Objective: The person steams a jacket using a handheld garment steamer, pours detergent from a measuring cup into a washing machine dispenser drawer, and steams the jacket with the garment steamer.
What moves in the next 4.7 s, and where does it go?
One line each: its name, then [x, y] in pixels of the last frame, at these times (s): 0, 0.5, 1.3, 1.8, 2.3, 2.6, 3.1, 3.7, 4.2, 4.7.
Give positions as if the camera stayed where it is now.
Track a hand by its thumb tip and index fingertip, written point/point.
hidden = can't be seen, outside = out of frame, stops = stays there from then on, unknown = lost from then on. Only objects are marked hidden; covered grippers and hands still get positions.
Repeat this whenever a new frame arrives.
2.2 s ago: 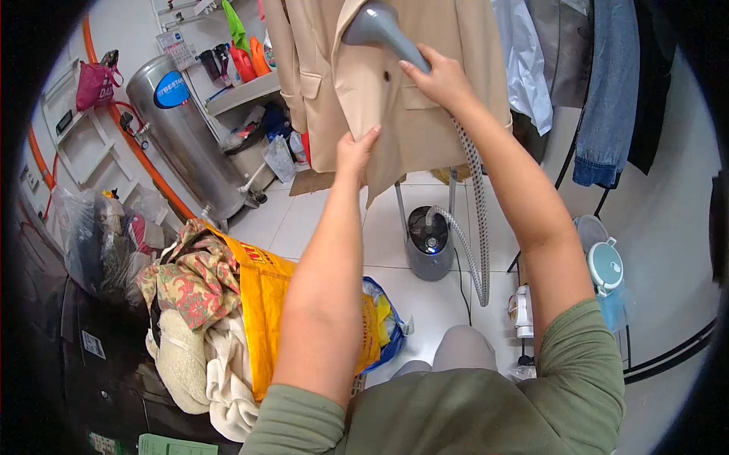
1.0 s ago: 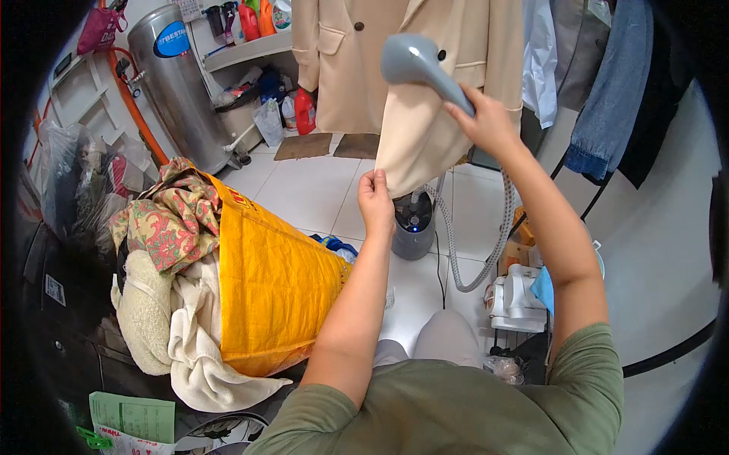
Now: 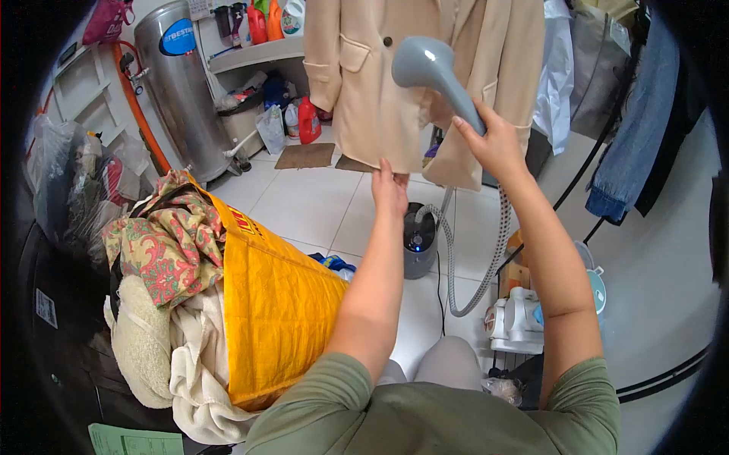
gray handheld garment steamer head: [431, 68] [404, 135] [438, 108] [436, 113] [403, 120] [395, 119] [381, 113] [375, 102] [399, 98] [418, 137]
beige jacket on a black hanger: [419, 77] [418, 80] [427, 84] [431, 84] [440, 83] [439, 84] [441, 78] [445, 77] [443, 75] [441, 85]
left hand: [393, 159]/[387, 155] [414, 175]/[410, 171] [463, 187]/[450, 179] [469, 189]/[459, 182] [484, 194]/[478, 188] [486, 196]/[482, 186] [486, 193]/[487, 184] [478, 193]/[485, 186] [486, 197]/[483, 189] [485, 193]/[483, 188]
right hand: [459, 120]/[471, 104] [443, 177]/[451, 147] [473, 154]/[480, 126] [471, 157]/[477, 130] [449, 153]/[440, 125] [436, 152]/[429, 124] [412, 134]/[413, 122] [405, 131]/[406, 116] [442, 134]/[436, 104] [467, 185]/[460, 147]

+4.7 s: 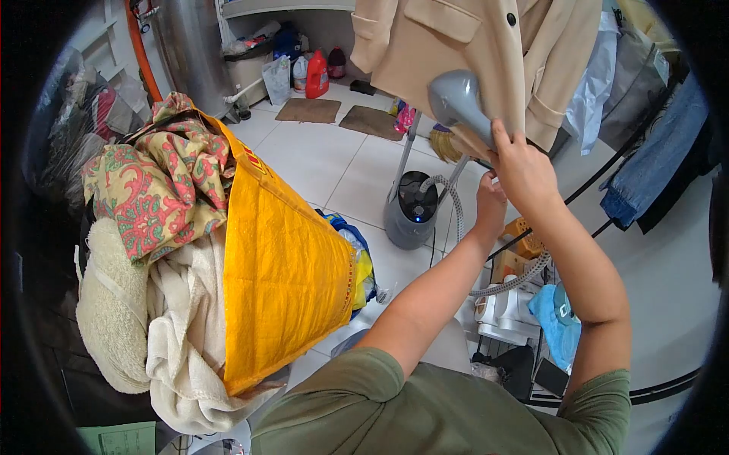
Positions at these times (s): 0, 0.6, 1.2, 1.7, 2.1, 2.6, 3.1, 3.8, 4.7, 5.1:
gray handheld garment steamer head: [459, 101] [474, 127] [477, 118] [473, 87] [532, 145] [590, 177] [671, 116] [680, 126] hidden hidden
beige jacket on a black hanger: [476, 59] [472, 64] [471, 57] [462, 33] [446, 18] [446, 18] [452, 20] outside [508, 53] [500, 48]
left hand: [512, 174]/[509, 168] [507, 175]/[509, 178] [503, 182]/[493, 175] [475, 176]/[464, 169] [403, 245]/[397, 237] unknown
right hand: [501, 162]/[502, 121] [510, 179]/[517, 145] [512, 174]/[520, 142] [506, 143]/[516, 113] [529, 218]/[556, 193] [592, 246]/[607, 230] [688, 171]/[690, 165] [684, 155]/[682, 160] unknown

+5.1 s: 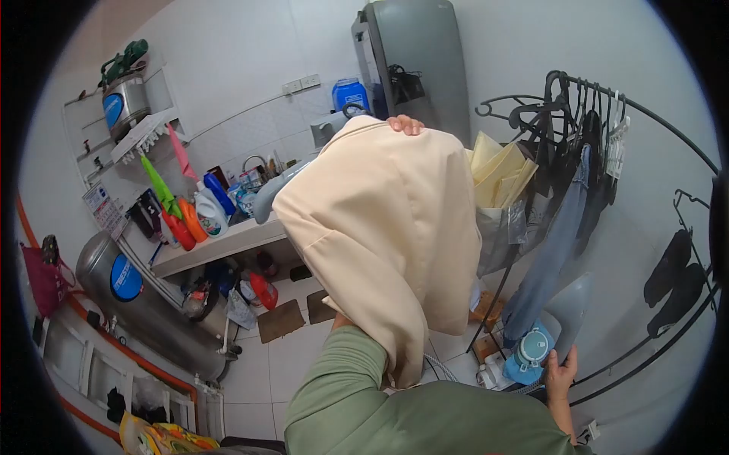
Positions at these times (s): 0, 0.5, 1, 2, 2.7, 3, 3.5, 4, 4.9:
gray handheld garment steamer head: [567, 309] [548, 302] [452, 231] [399, 197] [364, 233] [340, 288] [332, 383] [336, 377] [352, 396]
beige jacket on a black hanger: [385, 233] [386, 259] [365, 248] [371, 251] [364, 237] [357, 240] [352, 248] stops
left hand: [394, 201]/[406, 187] [339, 232]/[356, 215] [342, 342]/[336, 328] [404, 428]/[388, 427] outside outside outside outside outside
right hand: [551, 352]/[559, 344] [534, 348]/[542, 336] [474, 283]/[479, 266] [419, 242]/[422, 231] [396, 283]/[398, 263] [388, 328]/[386, 298] [388, 395]/[376, 368] [396, 390]/[387, 362] [404, 401]/[393, 379]

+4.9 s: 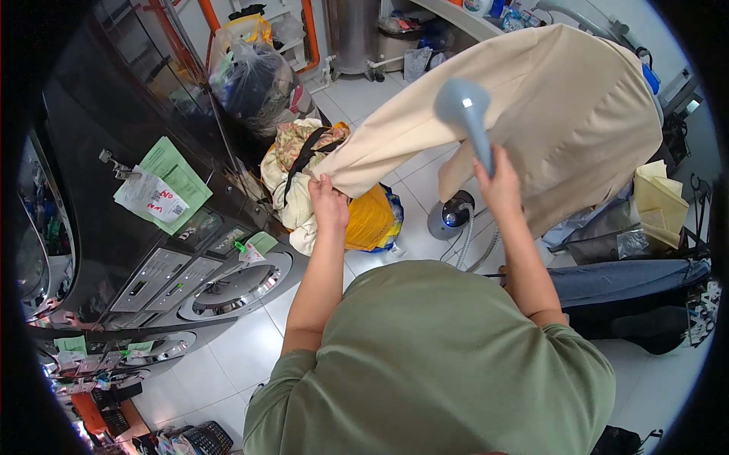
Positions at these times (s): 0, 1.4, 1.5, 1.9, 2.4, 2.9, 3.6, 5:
gray handheld garment steamer head: [465, 110] [496, 83] [506, 78] [439, 115] [500, 67] [370, 161] [452, 134] [434, 189]
left hand: [323, 173]/[327, 169] [299, 182]/[300, 181] [293, 177]/[296, 176] [291, 176]/[294, 175] [290, 178]/[293, 177] [302, 181]/[303, 181] [309, 164]/[305, 164] [318, 169]/[306, 158]
right hand: [477, 161]/[493, 144] [500, 137]/[518, 124] [509, 132]/[527, 121] [461, 166]/[476, 146] [503, 122]/[519, 111] [407, 205]/[415, 181] [470, 196]/[484, 176] [451, 235]/[462, 217]

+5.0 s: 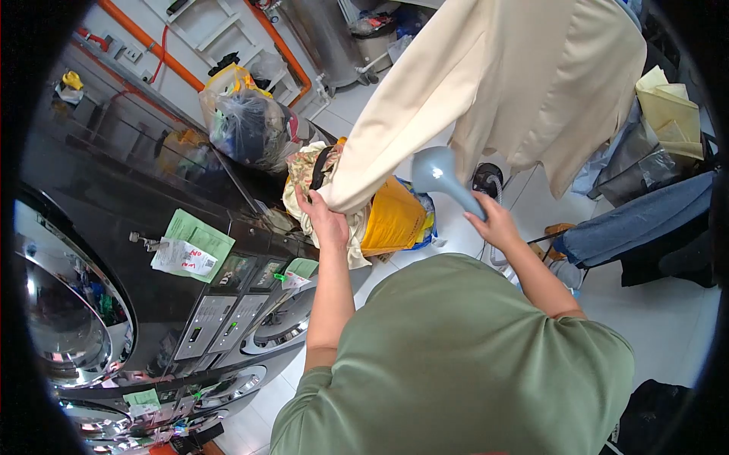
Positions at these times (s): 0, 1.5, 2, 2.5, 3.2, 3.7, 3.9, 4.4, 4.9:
gray handheld garment steamer head: [439, 174] [543, 7] [491, 17] [477, 11] [487, 10] [516, 16] [526, 20] [530, 32] [609, 53]
beige jacket on a black hanger: [530, 80] [538, 72] [520, 54] [518, 49] [522, 53] [520, 54] [519, 58] [514, 55] [509, 48]
left hand: [323, 190]/[312, 183] [402, 71]/[403, 72] [340, 44]/[334, 48] [332, 31]/[327, 34] [328, 31]/[322, 34] [322, 34]/[316, 38] [325, 30]/[318, 34] [324, 31]/[318, 36] [319, 34]/[316, 39]
right hand: [468, 214]/[475, 194] [566, 61]/[580, 42] [526, 61]/[530, 38] [511, 55]/[515, 32] [510, 60]/[519, 39] [534, 67]/[546, 48] [543, 70]/[555, 52] [538, 81]/[553, 63] [586, 82]/[596, 87]

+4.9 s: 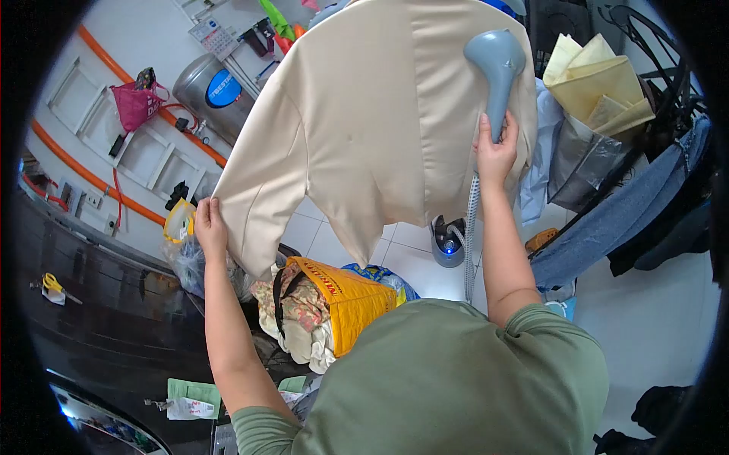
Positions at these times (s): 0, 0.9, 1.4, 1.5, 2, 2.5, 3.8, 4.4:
gray handheld garment steamer head: [497, 64] [452, 110] [465, 118] [478, 116] [354, 146] [330, 165] [354, 203] [411, 119]
beige jacket on a black hanger: [393, 119] [385, 127] [384, 128] [384, 131] [399, 141] [375, 142] [379, 136] [406, 129]
left hand: [214, 200]/[215, 203] [215, 207]/[219, 211] [216, 207]/[220, 211] [217, 206]/[221, 209] [214, 204]/[215, 206] [210, 202]/[209, 203] [206, 211]/[204, 210] [249, 202]/[243, 201]
right hand: [481, 118]/[498, 113] [444, 164]/[461, 154] [454, 165]/[472, 157] [463, 164]/[478, 160] [392, 187]/[395, 161] [378, 189]/[369, 168] [396, 219]/[386, 201] [452, 164]/[451, 138]

